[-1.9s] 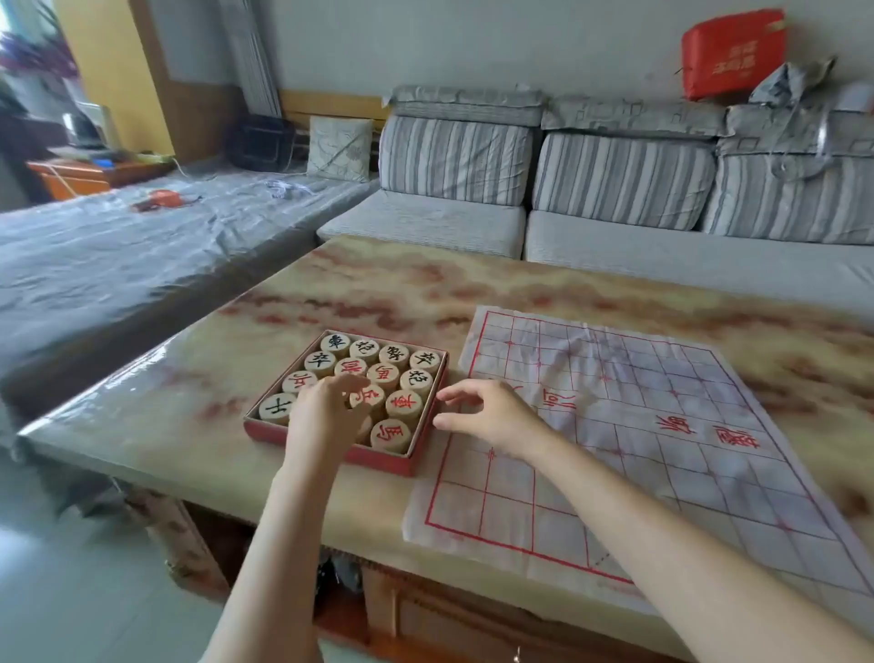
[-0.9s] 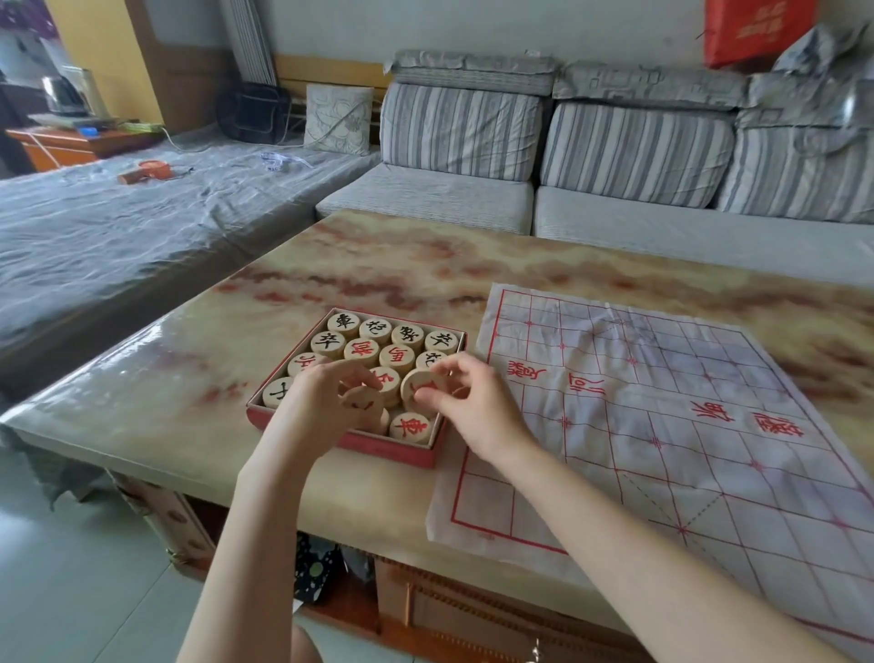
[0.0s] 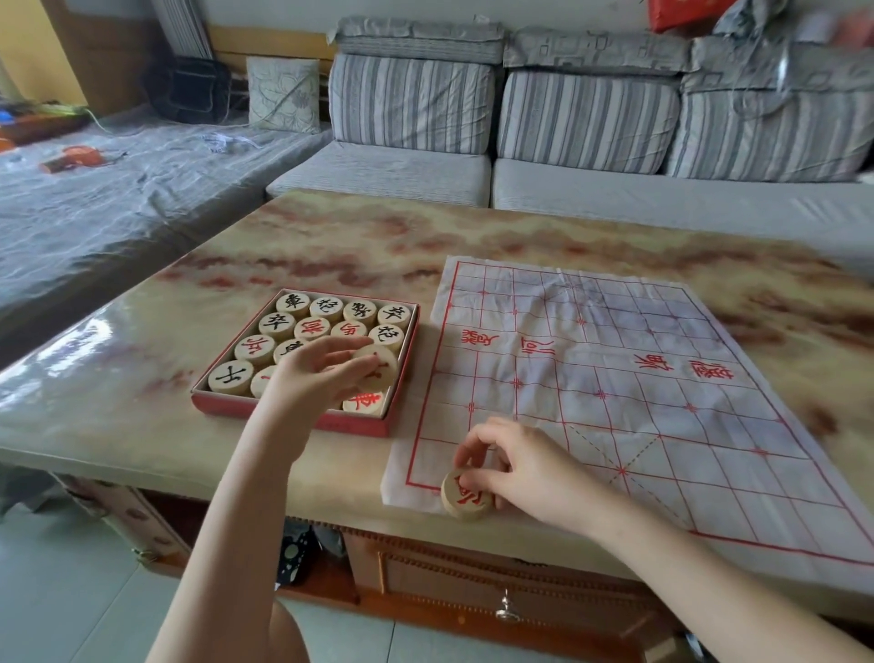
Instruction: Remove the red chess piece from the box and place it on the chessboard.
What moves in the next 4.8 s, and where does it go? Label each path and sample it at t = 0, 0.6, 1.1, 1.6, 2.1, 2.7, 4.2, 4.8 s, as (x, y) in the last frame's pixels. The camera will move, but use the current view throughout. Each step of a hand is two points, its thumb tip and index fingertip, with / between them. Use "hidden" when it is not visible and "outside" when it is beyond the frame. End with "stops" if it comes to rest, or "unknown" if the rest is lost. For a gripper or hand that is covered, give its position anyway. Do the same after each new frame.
red advisor chess piece: (374, 366) (484, 403) (592, 501) (576, 507) stops
red advisor chess piece: (265, 383) (265, 383) (265, 383) (275, 378) (285, 375) (263, 369) (436, 407) (724, 521)
red chariot chess piece: (363, 401) (363, 401) (363, 401) (363, 401) (363, 401) (364, 399) (408, 475) (408, 475)
left hand: (376, 361)/(374, 344) (485, 390)/(472, 367) (383, 359)/(387, 339) (322, 392)/(320, 369) (307, 381)/(284, 339) (298, 381)/(276, 339) (468, 433)/(431, 356) (547, 437)/(545, 399)
right hand: (453, 474)/(454, 467) (485, 450)/(476, 374) (588, 540)/(587, 474) (592, 480)/(580, 434) (420, 375)/(404, 368) (359, 403)/(352, 380) (458, 468)/(454, 365) (701, 557)/(716, 499)

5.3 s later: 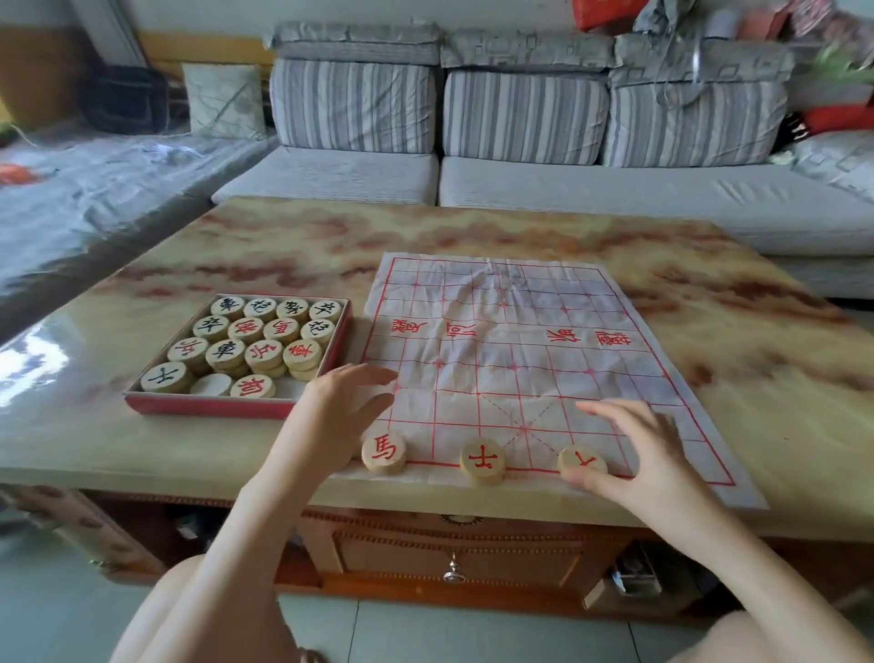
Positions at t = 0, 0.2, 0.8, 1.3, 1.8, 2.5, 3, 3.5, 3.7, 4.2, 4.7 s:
red elephant chess piece: (251, 388) (248, 382) (237, 362) (219, 379) (261, 380) (571, 424) (639, 447) (627, 461) stops
red chariot chess piece: (302, 354) (302, 354) (302, 354) (298, 353) (339, 341) (723, 450) (716, 466) (717, 470) (720, 469) (729, 473) (729, 473)
left hand: (389, 396)/(397, 375) (268, 370)/(272, 353) (264, 360)/(229, 328) (255, 378)/(240, 355) (288, 385)/(257, 345) (598, 439)/(590, 396) (670, 471)/(658, 415) (660, 472)/(648, 423) (663, 484)/(654, 427) (413, 380)/(418, 358) (257, 364)/(242, 325)
right hand: (561, 473)/(570, 403) (499, 444)/(491, 404) (410, 389)/(397, 375) (291, 366)/(299, 333) (316, 369)/(327, 328) (703, 477)/(711, 429) (702, 490)/(711, 442) (720, 482)/(722, 441) (716, 481)/(715, 441) (520, 397)/(514, 366) (307, 353)/(313, 335)

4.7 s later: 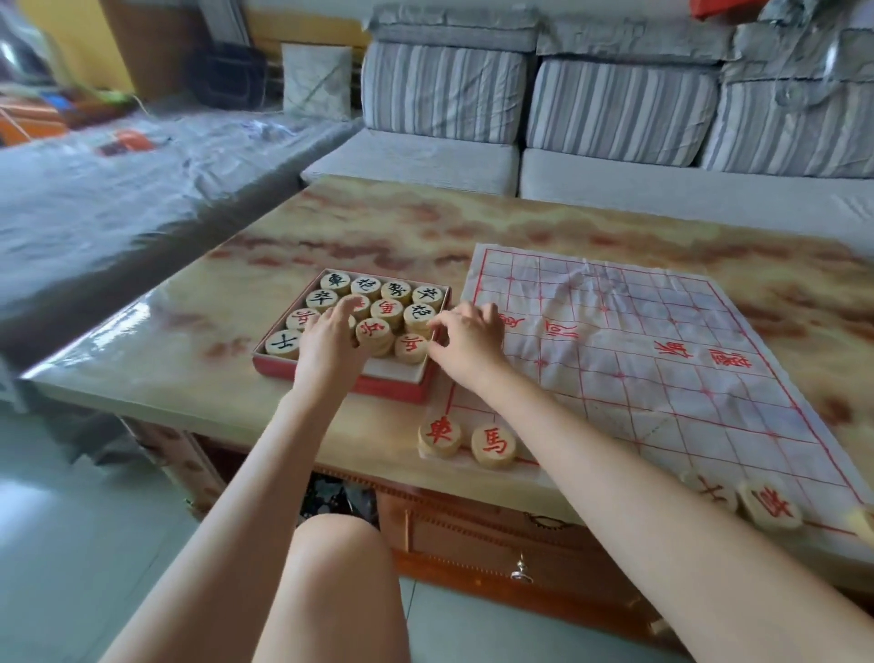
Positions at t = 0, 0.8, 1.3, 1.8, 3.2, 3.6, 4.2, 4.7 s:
red soldier chess piece: (373, 332) (366, 321) (453, 322) (466, 345) stops
red soldier chess piece: (411, 347) (408, 350) (560, 338) (537, 355) stops
red cannon chess piece: hidden hidden (372, 340) (372, 340) (277, 325) (285, 326) (306, 333) (414, 328)
red general chess piece: (324, 357) (324, 357) (324, 357) (324, 357) (324, 357) (329, 354) (370, 363) (503, 358)
left hand: (372, 341)/(360, 302) (387, 337)/(367, 296) (471, 332)/(454, 300) (475, 347)/(461, 324) (302, 330)/(283, 301) (310, 333)/(292, 304) (329, 342)/(313, 308) (437, 345)/(411, 290)
right hand: (421, 336)/(425, 320) (394, 345)/(411, 323) (543, 358)/(546, 328) (528, 367)/(532, 338) (349, 360)/(309, 353) (339, 343)/(328, 343) (378, 374)/(356, 351) (488, 378)/(496, 344)

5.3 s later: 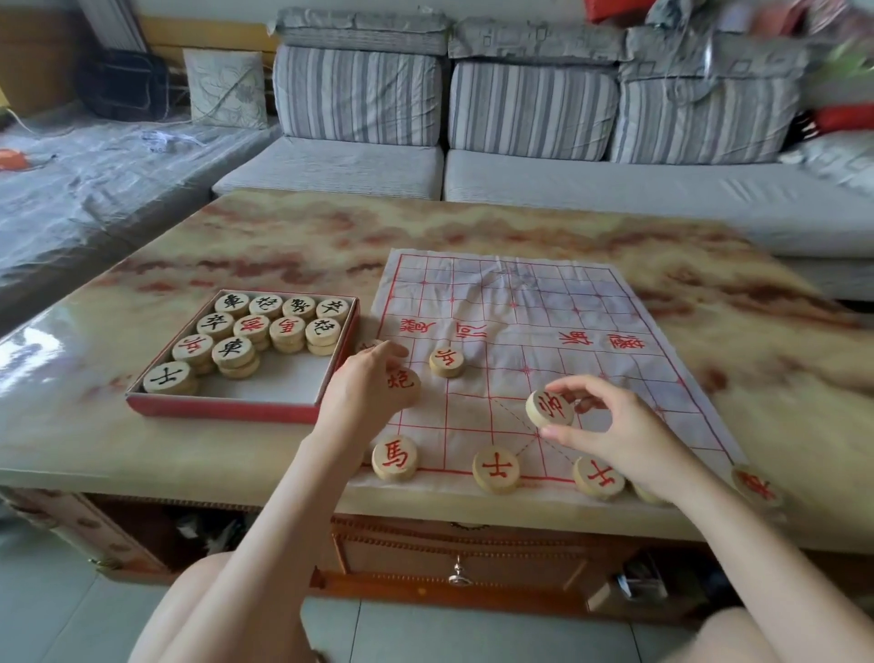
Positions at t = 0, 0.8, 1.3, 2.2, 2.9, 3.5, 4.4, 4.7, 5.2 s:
red general chess piece: (550, 407) (553, 467) stops
red horse chess piece: (287, 328) (287, 328) (287, 328) (238, 323) (208, 337) (302, 326) (413, 320) (401, 329) (409, 346)
red elephant chess piece: (251, 327) (251, 327) (251, 327) hidden (254, 323) (397, 316) (574, 347) (479, 423) (447, 461)
left hand: (419, 392)/(407, 351) (416, 372)/(422, 353) (297, 354)/(309, 336) (258, 332)/(225, 290) (228, 351)/(197, 307) (319, 340)/(293, 298) (429, 339)/(415, 289) (416, 352)/(405, 299) (423, 370)/(412, 311)
right hand: (541, 434)/(541, 391) (534, 492)/(544, 440) (458, 399)/(452, 367) (323, 340)/(315, 326) (269, 332)/(235, 311) (381, 335)/(393, 289) (559, 360)/(570, 324) (462, 445)/(468, 401) (427, 498)/(437, 426)

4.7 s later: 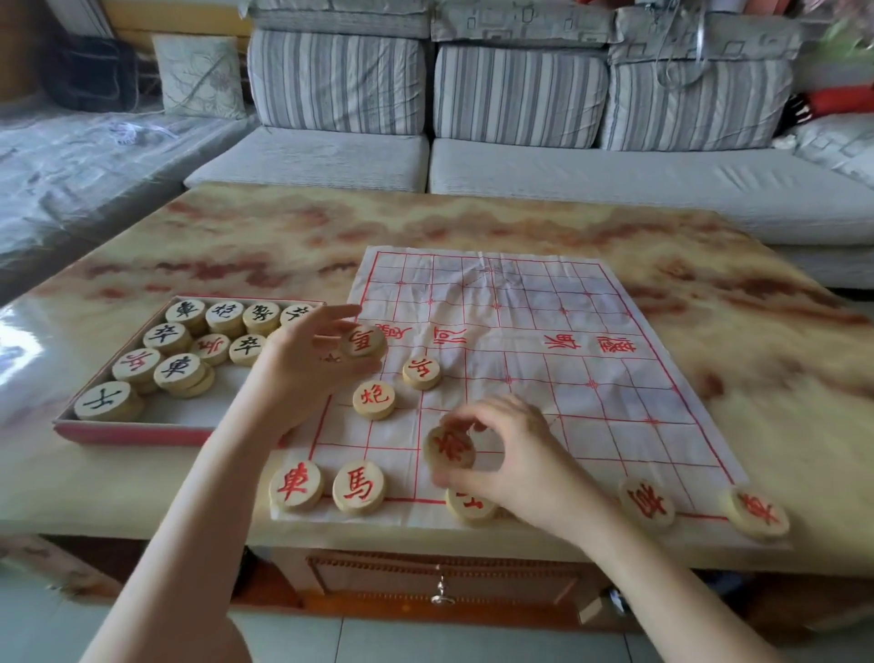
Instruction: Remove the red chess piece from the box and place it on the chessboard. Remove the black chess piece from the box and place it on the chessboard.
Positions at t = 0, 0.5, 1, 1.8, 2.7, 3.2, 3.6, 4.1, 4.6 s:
red horse chess piece: (363, 342) (373, 359) (537, 406) (688, 500) (701, 498) (701, 498) (701, 498) hidden hidden
red elephant chess piece: (449, 447) (415, 489) (416, 494) (416, 494) (416, 494) (416, 494) (416, 494) (416, 494) hidden
black chariot chess piece: (179, 370) (179, 370) (179, 370) (179, 370) (179, 370) (183, 367) (190, 344) (205, 333) (312, 259)
black cannon chess piece: (284, 342) (284, 342) (284, 342) (284, 342) (284, 342) (284, 342) (283, 340) (286, 326) (407, 277)
left hand: (378, 368)/(366, 308) (387, 388)/(375, 321) (561, 435)/(555, 374) (738, 528)/(704, 451) (208, 372)/(206, 353) (202, 379)/(180, 348) (212, 367)/(190, 319) (233, 352)/(210, 307) (327, 280)/(314, 244)
right hand: (427, 478)/(437, 424) (388, 539)/(404, 450) (691, 380)/(677, 370) (767, 416)/(749, 403) (425, 368)/(418, 350) (304, 368)/(297, 355) (266, 341)/(286, 316) (265, 341)/(287, 311) (387, 294)/(402, 270)

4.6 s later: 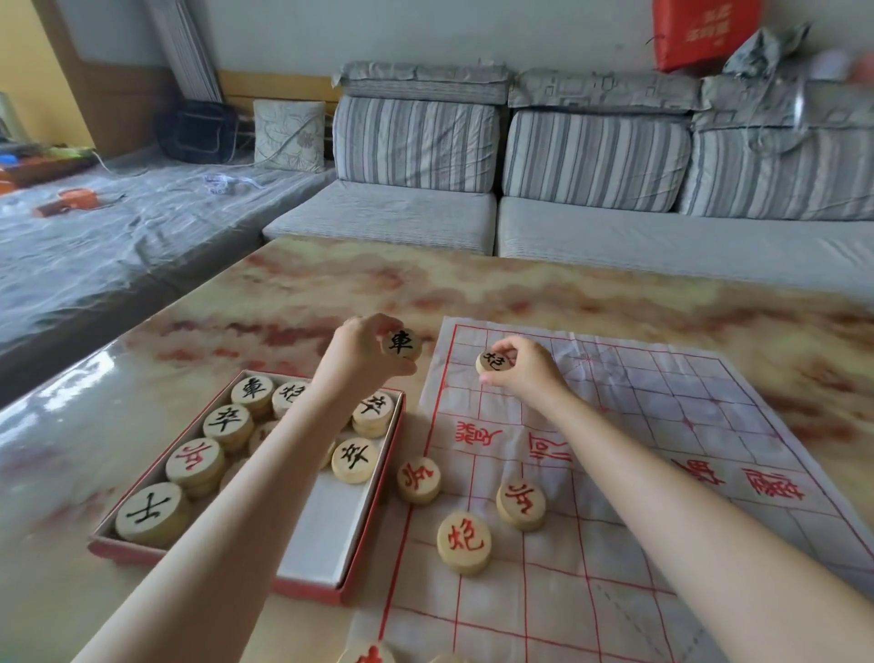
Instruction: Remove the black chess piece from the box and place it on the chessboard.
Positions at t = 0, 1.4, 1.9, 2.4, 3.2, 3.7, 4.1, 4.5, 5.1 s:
black chariot chess piece: (400, 343) (456, 319) stops
black soldier chess piece: (317, 444) (317, 444) (317, 444) (313, 442) (445, 377) (444, 377) hidden hidden hidden
black soldier chess piece: (355, 459) (355, 459) (355, 459) (355, 452) (530, 379) (524, 390) stops
black soldier chess piece: (373, 409) (373, 409) (373, 409) (373, 409) (373, 409) (373, 409) (373, 409) (377, 404) (395, 386)
left hand: (413, 367)/(400, 323) (466, 321)/(441, 300) (348, 385)/(360, 372) (329, 468)/(337, 414) (451, 381)/(439, 356) (454, 385)/(442, 352) (333, 405)/(334, 379) (355, 415)/(341, 379) (338, 416)/(324, 372)
right hand: (473, 381)/(490, 352) (496, 347)/(491, 336) (386, 392)/(380, 377) (341, 453)/(362, 428) (515, 372)/(527, 362) (509, 386)/(526, 362) (419, 393)/(415, 372) (362, 412)/(379, 381) (380, 402)/(407, 370)

